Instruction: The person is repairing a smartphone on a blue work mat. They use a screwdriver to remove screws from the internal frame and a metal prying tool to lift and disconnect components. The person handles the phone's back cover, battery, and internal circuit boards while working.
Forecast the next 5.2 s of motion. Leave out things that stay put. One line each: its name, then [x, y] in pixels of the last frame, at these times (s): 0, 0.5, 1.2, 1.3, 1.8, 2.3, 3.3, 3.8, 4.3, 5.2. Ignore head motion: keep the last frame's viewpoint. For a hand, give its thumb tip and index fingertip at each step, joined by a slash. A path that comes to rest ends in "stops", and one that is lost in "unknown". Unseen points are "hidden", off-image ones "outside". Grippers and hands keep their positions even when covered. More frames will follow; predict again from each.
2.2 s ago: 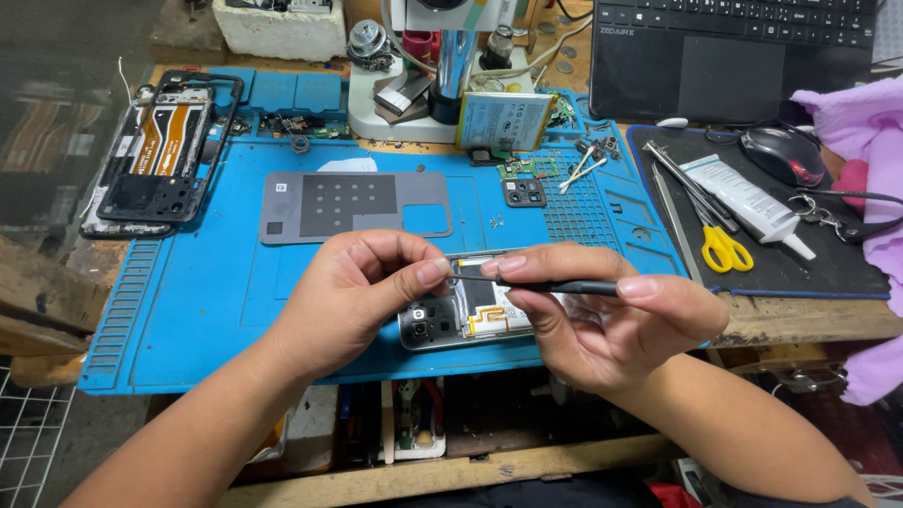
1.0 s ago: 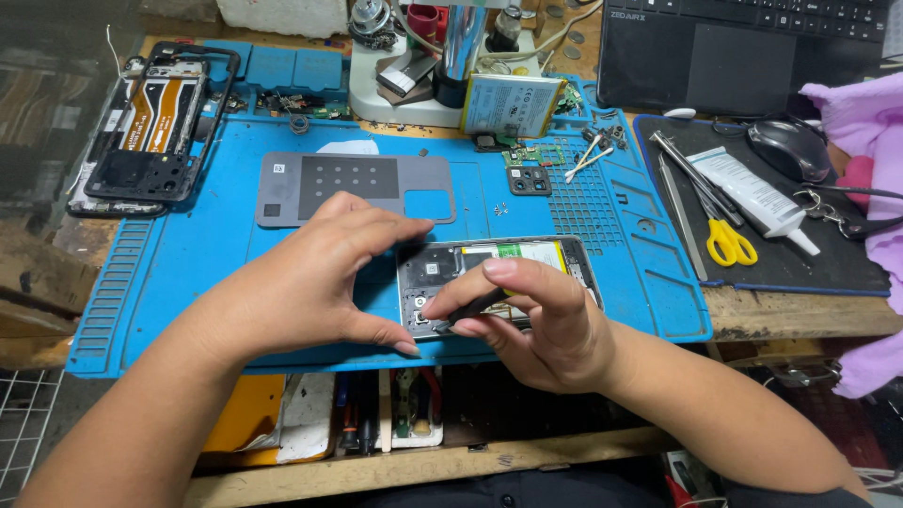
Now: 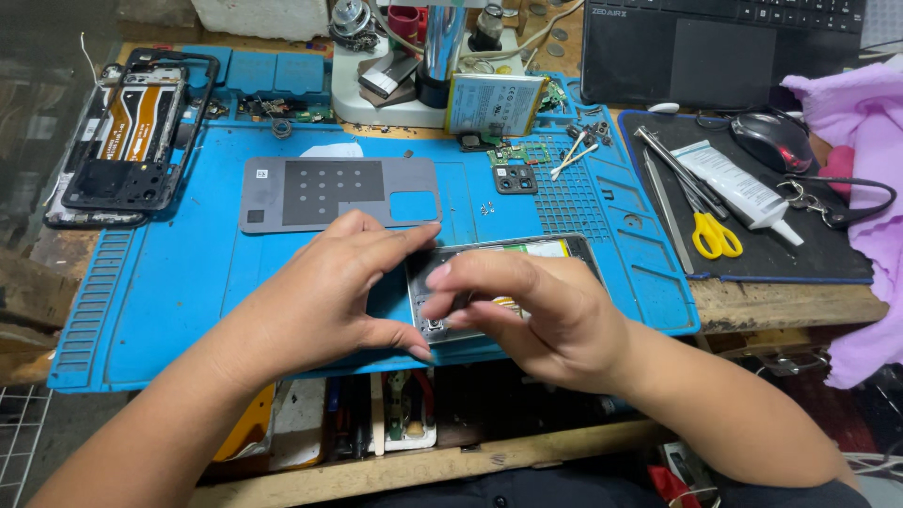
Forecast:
black screwdriver with yellow cap: [460, 302] [472, 310] hidden hidden hidden [585, 130] [536, 167] [492, 258] [489, 262] hidden
left hand: [424, 362]/[436, 232] [420, 360]/[435, 229] [423, 353]/[434, 224] [426, 355]/[435, 223] [432, 351]/[434, 220] [428, 355]/[429, 222] [431, 356]/[431, 226] [433, 358]/[436, 229] [433, 357]/[436, 228] [419, 342]/[433, 225]
right hand: [468, 323]/[450, 274] [452, 351]/[453, 276] [448, 360]/[454, 306] [448, 374]/[457, 297] [476, 333]/[446, 300] [553, 166]/[629, 51] [512, 195]/[560, 113] [484, 272]/[508, 210] [484, 275]/[507, 210] [443, 356]/[409, 324]

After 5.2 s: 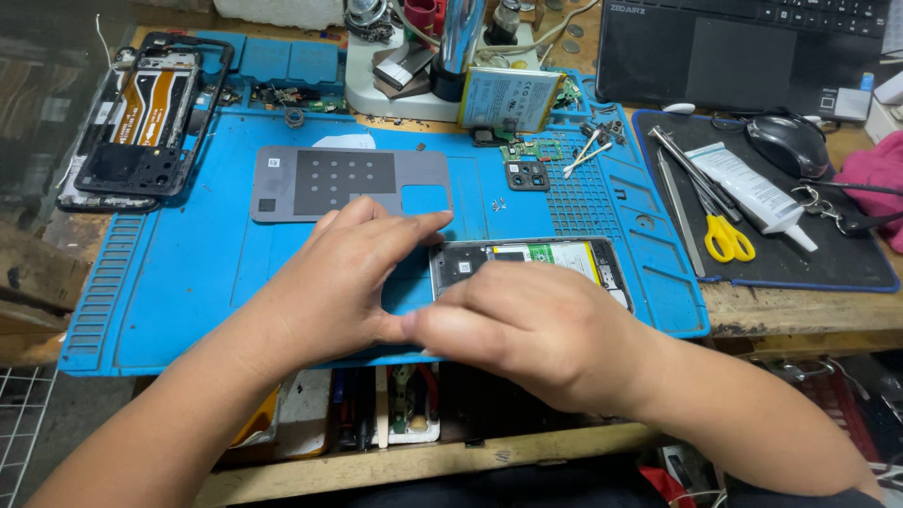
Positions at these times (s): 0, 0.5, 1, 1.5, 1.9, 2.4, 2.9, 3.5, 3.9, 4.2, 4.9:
black screwdriver with yellow cap: hidden hidden [461, 270] hidden hidden hidden [630, 93] [539, 144] [539, 145] [547, 130] [499, 216]
left hand: [429, 335]/[445, 217] [439, 345]/[445, 214] [438, 346]/[446, 218] [435, 338]/[445, 217] [428, 327]/[444, 216] [435, 344]/[444, 216] stops
right hand: [455, 349]/[424, 316] [453, 308]/[434, 265] [447, 318]/[435, 235] [451, 336]/[427, 291] [455, 341]/[406, 304] [453, 323]/[408, 277] [584, 127]/[662, 29] [525, 164]/[554, 96] [521, 168]/[550, 104] [530, 153]/[571, 91] [488, 220]/[531, 171]

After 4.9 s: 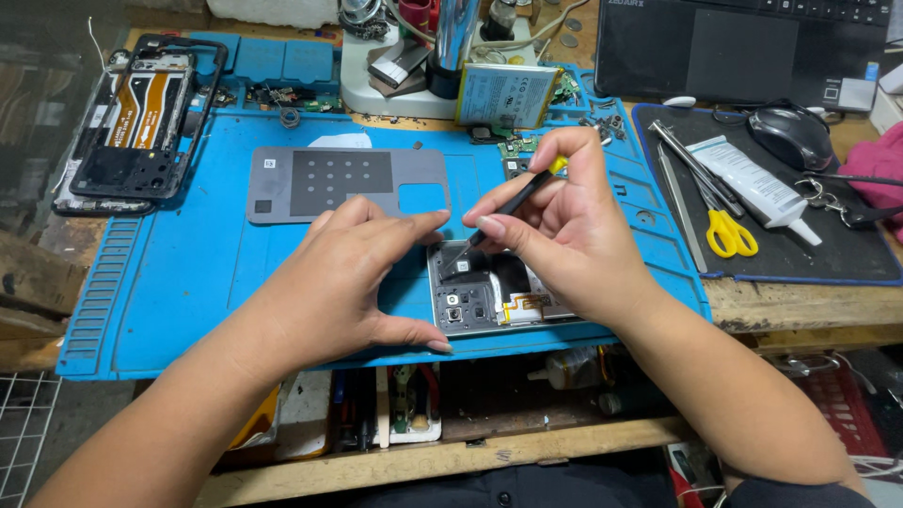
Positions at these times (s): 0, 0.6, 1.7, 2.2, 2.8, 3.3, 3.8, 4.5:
black screwdriver with yellow cap: [504, 214] [495, 224] [468, 249] [466, 255] [465, 256] [464, 256] [459, 256] [562, 121]
left hand: [440, 351]/[444, 215] [441, 350]/[444, 215] [439, 352]/[442, 224] [441, 351]/[444, 236] [438, 353]/[444, 227] [438, 351]/[442, 225] [438, 354]/[441, 233] [437, 355]/[439, 212]
right hand: [493, 219]/[537, 168] [488, 234]/[517, 176] [435, 292]/[445, 210] [437, 295]/[435, 219] [455, 283]/[422, 222] [435, 300]/[428, 211] [450, 298]/[432, 218] [540, 141]/[579, 63]

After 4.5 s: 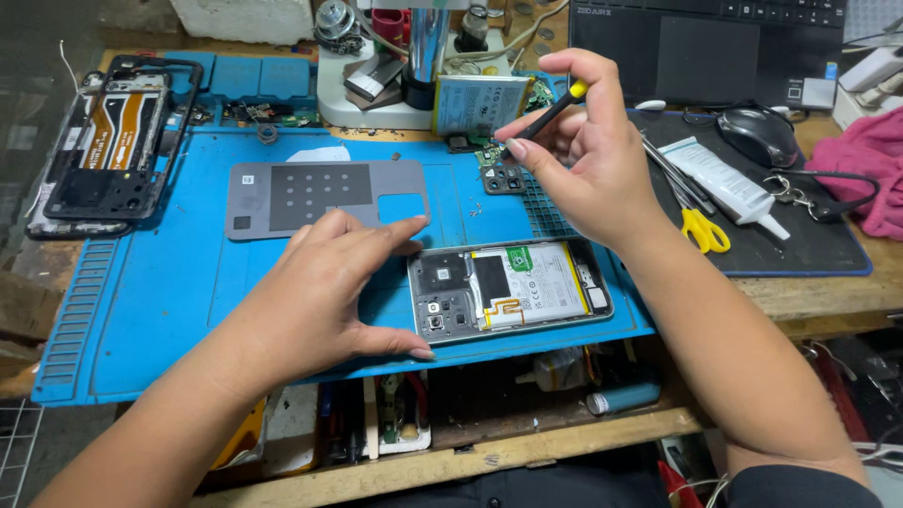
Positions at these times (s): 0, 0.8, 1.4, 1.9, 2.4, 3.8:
black screwdriver with yellow cap: [533, 128] [534, 135] [501, 225] [499, 232] stops
left hand: [422, 360]/[419, 220] [422, 358]/[418, 220] [424, 357]/[420, 220] [428, 354]/[424, 222] [426, 355]/[424, 221] [425, 358]/[433, 296]
right hand: [514, 147]/[546, 73] [517, 149]/[552, 70] [499, 230]/[514, 160] [494, 240]/[509, 173] [490, 242]/[505, 174] [488, 247]/[511, 179]

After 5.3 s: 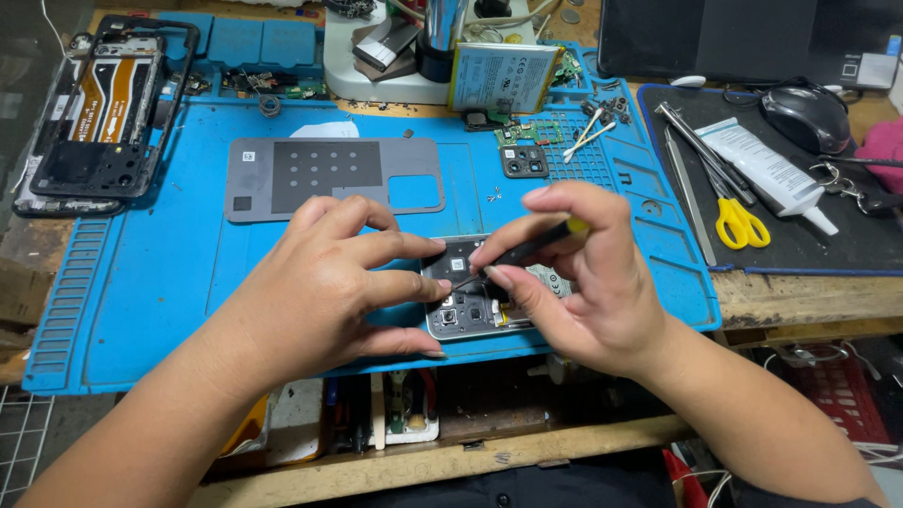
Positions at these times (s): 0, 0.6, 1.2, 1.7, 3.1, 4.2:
black screwdriver with yellow cap: [518, 254] [493, 253] [464, 251] [464, 251] [462, 256] [541, 126]
right hand: [501, 280]/[533, 204] [445, 302]/[377, 251] [447, 275]/[432, 218] [446, 289]/[440, 210] [457, 281]/[442, 223] [524, 155]/[563, 67]

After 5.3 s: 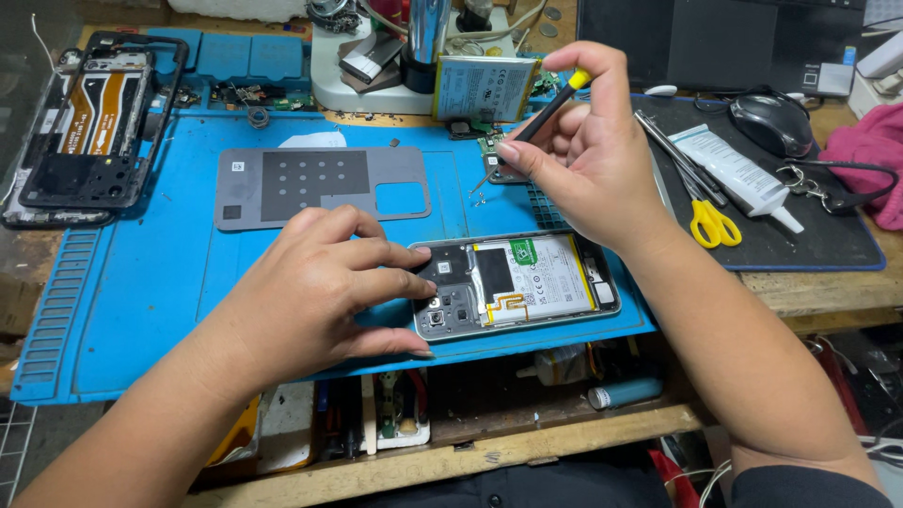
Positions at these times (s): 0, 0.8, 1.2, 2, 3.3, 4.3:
black screwdriver with yellow cap: [532, 128] [529, 124] [530, 125] [517, 172] [477, 197] [475, 201]
left hand: [420, 356]/[423, 290] [424, 255]/[417, 216] [471, 201]/[451, 180] [455, 205]/[461, 189] [377, 292]/[404, 262] [379, 298]/[409, 264]
right hand: [508, 150]/[549, 72] [510, 143]/[566, 67] [507, 144]/[556, 67] [500, 193]/[522, 106] [457, 206]/[496, 151] [455, 222]/[490, 151]

